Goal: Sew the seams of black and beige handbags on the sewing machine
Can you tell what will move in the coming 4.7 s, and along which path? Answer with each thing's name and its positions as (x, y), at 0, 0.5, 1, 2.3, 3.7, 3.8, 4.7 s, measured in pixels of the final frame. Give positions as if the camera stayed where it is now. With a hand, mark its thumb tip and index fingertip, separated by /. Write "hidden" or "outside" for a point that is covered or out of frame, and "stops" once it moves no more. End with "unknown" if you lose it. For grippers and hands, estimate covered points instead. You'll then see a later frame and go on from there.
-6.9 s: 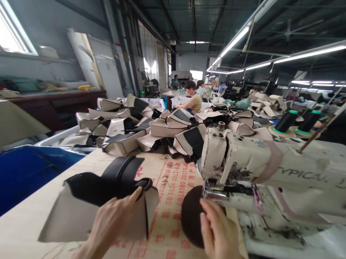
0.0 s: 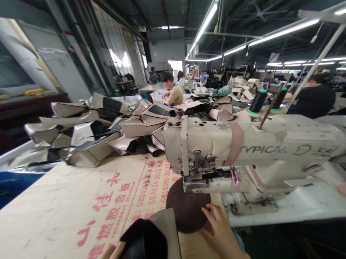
black and beige handbag: hidden hidden (161, 252) outside outside outside (146, 256)
right hand: (205, 228)/(203, 209) (200, 227)/(200, 208) (198, 216)/(204, 194) (185, 234)/(178, 233) (188, 240)/(196, 257) (186, 252)/outside (190, 239)/(196, 247)

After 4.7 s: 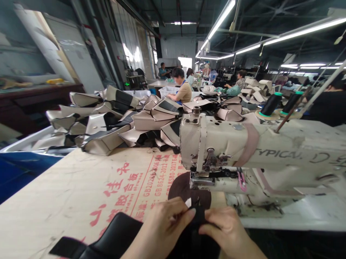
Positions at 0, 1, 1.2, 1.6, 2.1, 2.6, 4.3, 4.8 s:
black and beige handbag: (157, 239) (162, 244) (161, 240) (157, 233) (156, 225) (155, 224) (162, 196) (165, 198)
left hand: (193, 208)/(185, 230) (192, 223)/(203, 209) (185, 221)/(195, 212) (182, 211)/(191, 212) (185, 204)/(193, 198) (184, 199)/(190, 200) unknown
right hand: (197, 229)/(202, 238) (207, 212)/(202, 210) (201, 211)/(197, 210) (197, 206)/(191, 204) (194, 196)/(192, 201) (194, 202)/(188, 198) (196, 181)/(187, 183) (194, 182)/(185, 183)

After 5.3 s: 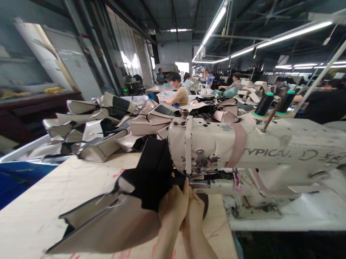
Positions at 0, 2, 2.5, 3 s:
black and beige handbag: (127, 205) (129, 194) hidden hidden

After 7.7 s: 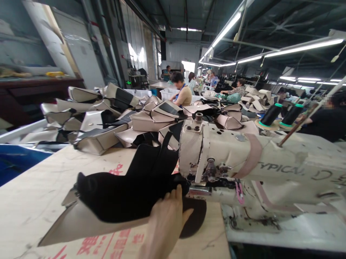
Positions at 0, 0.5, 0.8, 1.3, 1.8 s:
black and beige handbag: (122, 201) (120, 195) (97, 201) (75, 233) (58, 219)
left hand: (187, 205)/(180, 189) (172, 190)/(177, 185) (132, 207)/(142, 193) (137, 222)/(148, 204) (105, 219)/(124, 197)

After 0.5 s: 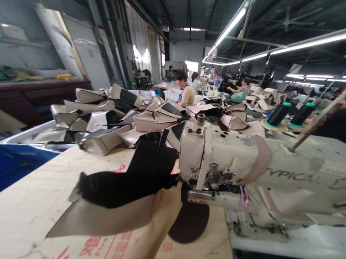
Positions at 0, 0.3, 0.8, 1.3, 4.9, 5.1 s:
black and beige handbag: (120, 198) (97, 204) (75, 237) (56, 223) outside outside
left hand: (174, 193)/(179, 187) (133, 211)/(143, 195) (137, 227)/(149, 207) (104, 224)/(124, 200) outside/(173, 234) (173, 240)/(181, 220)

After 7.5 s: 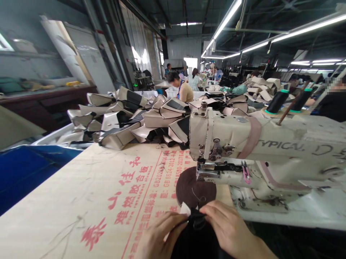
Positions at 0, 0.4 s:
black and beige handbag: (195, 239) (193, 231)
left hand: (183, 227)/(188, 223) (178, 222)/(192, 207)

